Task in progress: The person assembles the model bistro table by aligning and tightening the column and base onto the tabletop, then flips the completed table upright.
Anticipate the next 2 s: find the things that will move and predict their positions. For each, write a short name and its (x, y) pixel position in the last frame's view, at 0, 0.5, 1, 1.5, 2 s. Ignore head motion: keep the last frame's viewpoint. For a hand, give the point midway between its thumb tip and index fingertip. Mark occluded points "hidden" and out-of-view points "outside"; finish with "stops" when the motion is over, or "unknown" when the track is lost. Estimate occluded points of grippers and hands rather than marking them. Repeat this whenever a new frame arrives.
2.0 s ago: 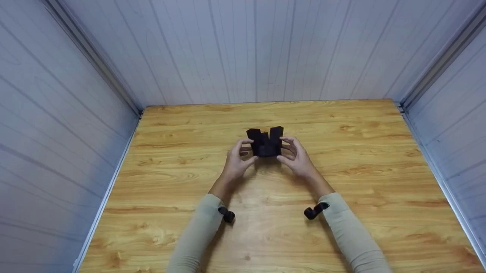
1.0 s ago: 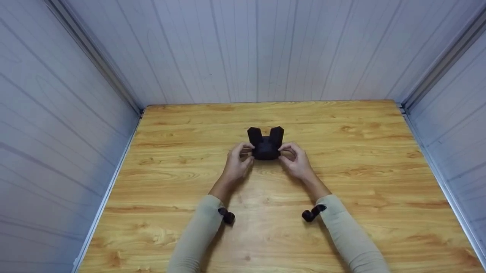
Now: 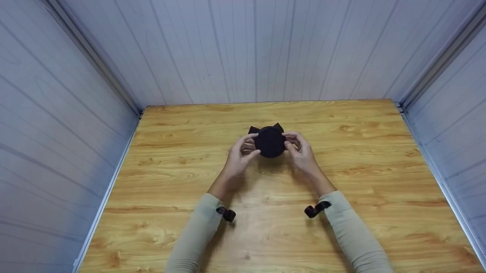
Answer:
left hand: (256, 142) (257, 142) (258, 145) (257, 146) (240, 149)
right hand: (281, 137) (277, 138) (277, 141) (278, 141) (297, 141)

